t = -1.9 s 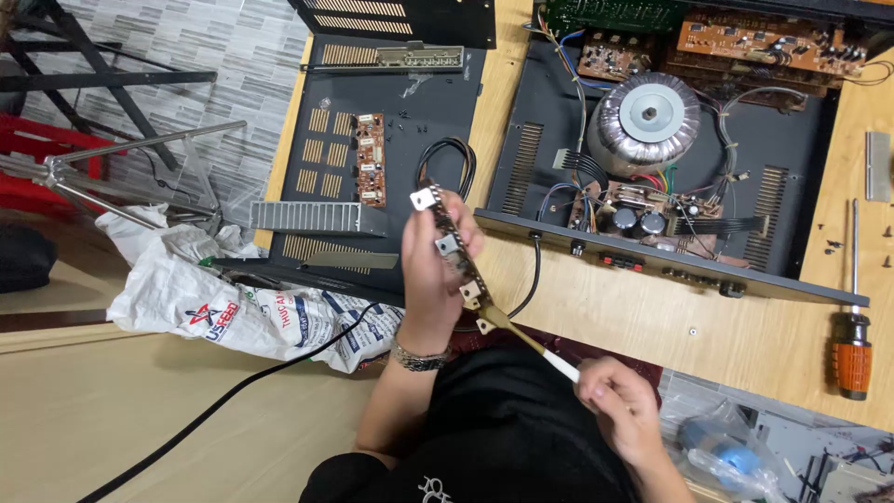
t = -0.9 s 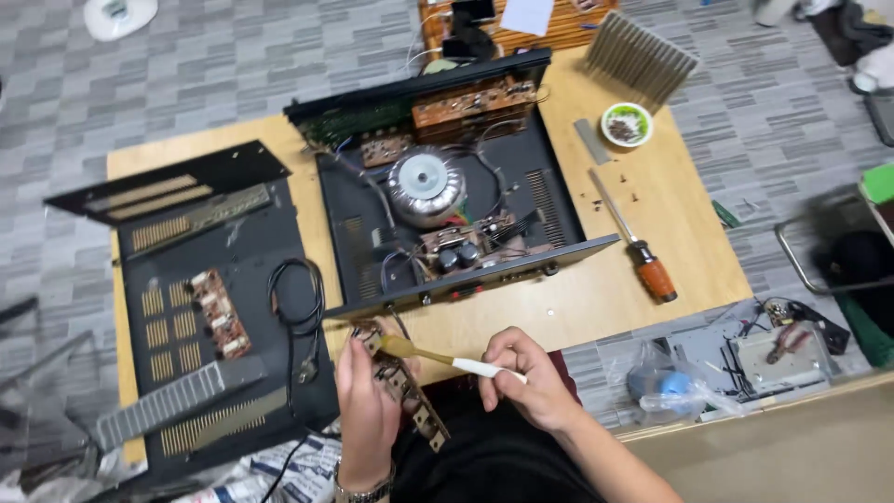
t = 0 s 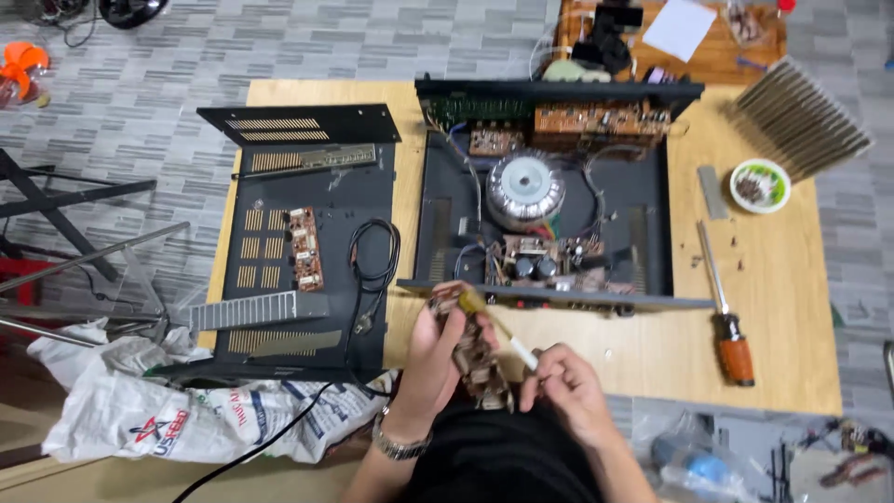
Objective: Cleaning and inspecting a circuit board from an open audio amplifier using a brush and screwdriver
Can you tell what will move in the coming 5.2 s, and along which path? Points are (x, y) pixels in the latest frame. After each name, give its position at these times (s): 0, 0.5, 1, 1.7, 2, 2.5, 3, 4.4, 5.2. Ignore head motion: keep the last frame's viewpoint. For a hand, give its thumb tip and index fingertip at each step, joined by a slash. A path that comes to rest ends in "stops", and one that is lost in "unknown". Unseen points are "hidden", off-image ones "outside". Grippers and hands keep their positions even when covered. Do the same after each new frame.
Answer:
narrow brown circuit board with transistors: (471, 349) (419, 361) (368, 359) (383, 337) (415, 365) (463, 380) (474, 382) (463, 371) (433, 339)
small brush with white handle: (511, 342) (464, 350) (402, 351) (443, 357) (464, 367) (507, 386) (518, 373) (524, 365) (547, 335)
left hand: (463, 309)/(472, 295) (403, 338)/(411, 322) (353, 341)/(361, 332) (395, 333)/(399, 324) (424, 360)/(419, 341) (472, 358)/(473, 346) (485, 357)/(481, 342) (485, 351)/(484, 329) (449, 318)/(445, 312)
right hand: (547, 379)/(542, 376) (500, 373)/(501, 369) (431, 365)/(430, 371) (454, 363)/(451, 368) (471, 376)/(469, 383) (514, 397)/(512, 406) (529, 387)/(527, 400) (536, 376)/(529, 367) (570, 351)/(552, 339)

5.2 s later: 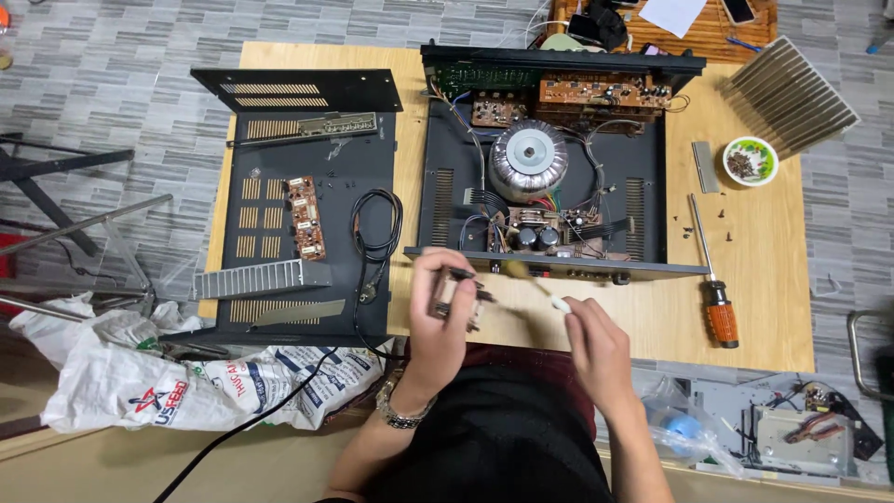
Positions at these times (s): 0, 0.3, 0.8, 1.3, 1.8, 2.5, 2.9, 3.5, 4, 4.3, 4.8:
narrow brown circuit board with transistors: (455, 296) (466, 271) (455, 262) (449, 263) (459, 267) (458, 267) (466, 266) (471, 274) (480, 287) stops
small brush with white handle: (553, 299) (577, 297) (520, 308) (505, 315) (494, 325) (499, 313) (501, 320) (528, 318) (551, 304) (557, 308) (548, 313)
left hand: (471, 276)/(466, 271) (483, 256)/(485, 239) (454, 239)/(453, 235) (406, 287)/(449, 240) (436, 279)/(465, 244) (439, 284)/(473, 246) (447, 281)/(476, 247) (456, 289)/(496, 255) (473, 299)/(514, 266) (474, 302)/(517, 268) (470, 296)/(512, 268)
right hand: (574, 313)/(558, 303) (587, 309)/(568, 303) (528, 324)/(516, 325) (516, 333)/(499, 340) (503, 340)/(490, 341) (508, 328)/(496, 337) (507, 335)/(497, 336) (541, 336)/(535, 328) (566, 317)/(561, 312) (571, 319)/(568, 314) (567, 326)/(558, 312)

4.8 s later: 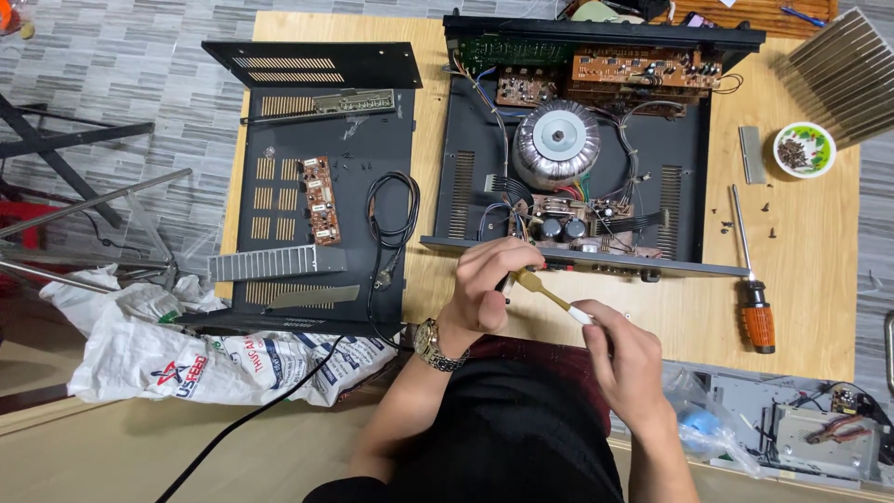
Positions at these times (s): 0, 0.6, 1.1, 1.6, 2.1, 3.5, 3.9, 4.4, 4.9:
small brush with white handle: (573, 310) (552, 320) (550, 323) (557, 313) (567, 324) (551, 310) (552, 300) (556, 302) (561, 295)
right hand: (592, 325)/(584, 309) (570, 333)/(561, 317) (562, 337)/(555, 329) (567, 328)/(561, 322) (580, 338)/(569, 329) (566, 321)/(561, 320) (566, 318)/(560, 298) (570, 317)/(560, 301) (579, 305)/(559, 293)

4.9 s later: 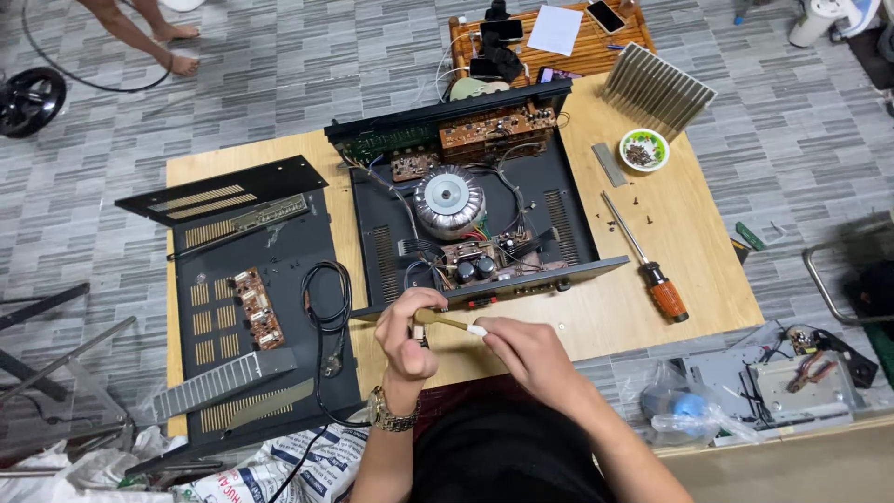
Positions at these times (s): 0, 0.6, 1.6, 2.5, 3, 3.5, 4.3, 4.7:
narrow brown circuit board with transistors: (418, 330) (406, 332) (401, 328) (401, 325) (404, 329) (380, 324) (392, 345) (386, 345)
small brush with white handle: (471, 328) (464, 353) (473, 355) (469, 351) (469, 339) (510, 324) (453, 375) (447, 340)
left hand: (402, 342)/(436, 307) (396, 347)/(429, 309) (391, 342)/(425, 305) (391, 337)/(424, 305) (395, 339)/(426, 305) (337, 335)/(383, 303) (380, 379)/(402, 330) (376, 387)/(383, 350)
right hand: (487, 332)/(470, 327) (483, 364)/(466, 346) (490, 368)/(474, 347) (488, 364)/(474, 347) (491, 350)/(475, 331) (518, 336)/(510, 344) (461, 387)/(463, 404) (454, 354)/(459, 378)

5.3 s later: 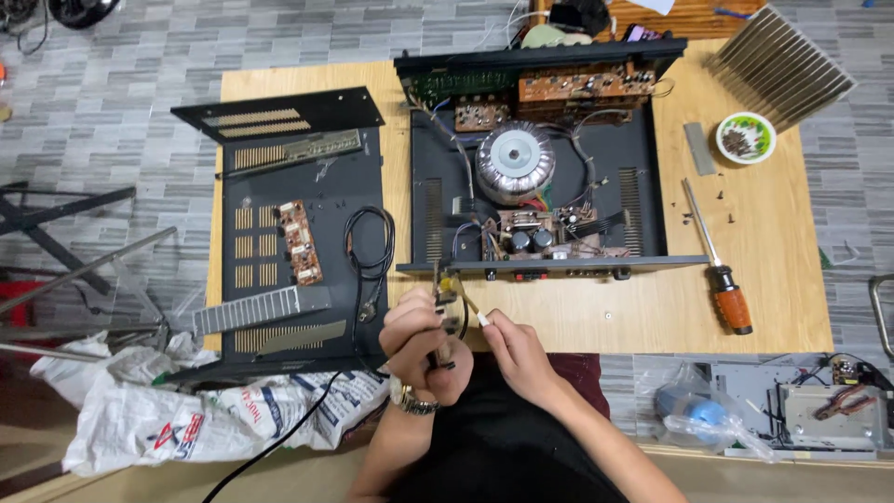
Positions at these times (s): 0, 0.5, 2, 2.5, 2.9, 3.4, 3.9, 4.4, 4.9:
narrow brown circuit board with transistors: (444, 319) (447, 301) (432, 303) (425, 305) (427, 304) (420, 303) stops
small brush with white handle: (481, 317) (484, 310) (476, 317) (473, 313) (477, 299) (474, 307) (471, 315) (467, 322) (467, 323)
left hand: (440, 391)/(445, 339) (426, 336)/(432, 300) (413, 342)/(428, 301) (408, 342)/(422, 302) (410, 342)/(424, 303) (399, 340)/(418, 303) stops
right hand: (487, 327)/(487, 342) (490, 324)/(494, 347) (482, 331)/(481, 348) (481, 328)/(479, 352) (485, 315)/(484, 340) (481, 325)/(476, 349) (480, 330)/(475, 353) (471, 335)/(473, 356) (473, 339)/(470, 363)

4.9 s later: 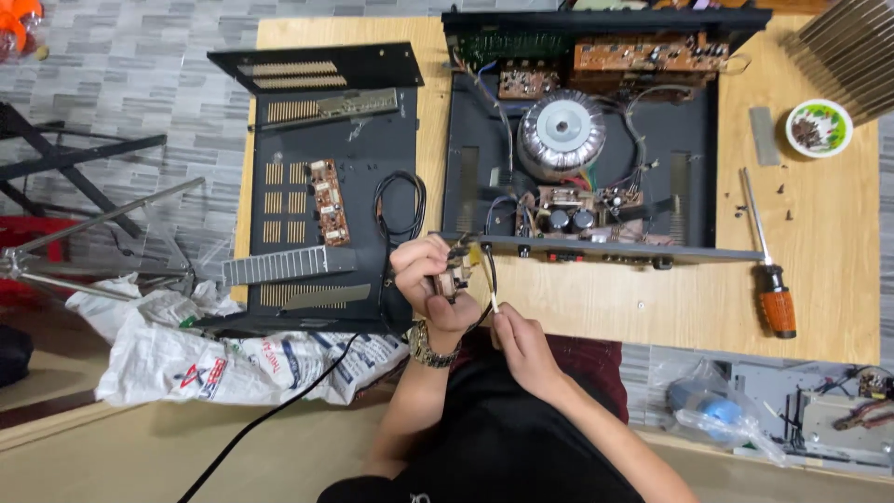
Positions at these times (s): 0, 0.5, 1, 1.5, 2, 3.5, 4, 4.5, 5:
narrow brown circuit board with transistors: (451, 272) (455, 272) (454, 278) (457, 273) (462, 271) (460, 282) (461, 284) (470, 306) (457, 315)
small brush with white handle: (493, 298) (490, 306) (495, 300) (494, 301) (492, 330) (492, 310) (489, 312) (489, 318) (479, 325)
left hand: (426, 308)/(445, 272) (431, 312)/(445, 274) (434, 304)/(445, 273) (438, 301)/(450, 268) (439, 303)/(450, 270) (440, 302)/(473, 258) (448, 293)/(475, 258) (450, 320)/(481, 278) (462, 309)/(464, 284)
right hand: (499, 315)/(494, 338) (496, 322)/(492, 343) (499, 317)/(503, 337) (498, 315)/(505, 335) (496, 343)/(503, 357) (496, 324)/(503, 337) (496, 322)/(500, 328) (496, 330)/(502, 340) (486, 340)/(487, 342)

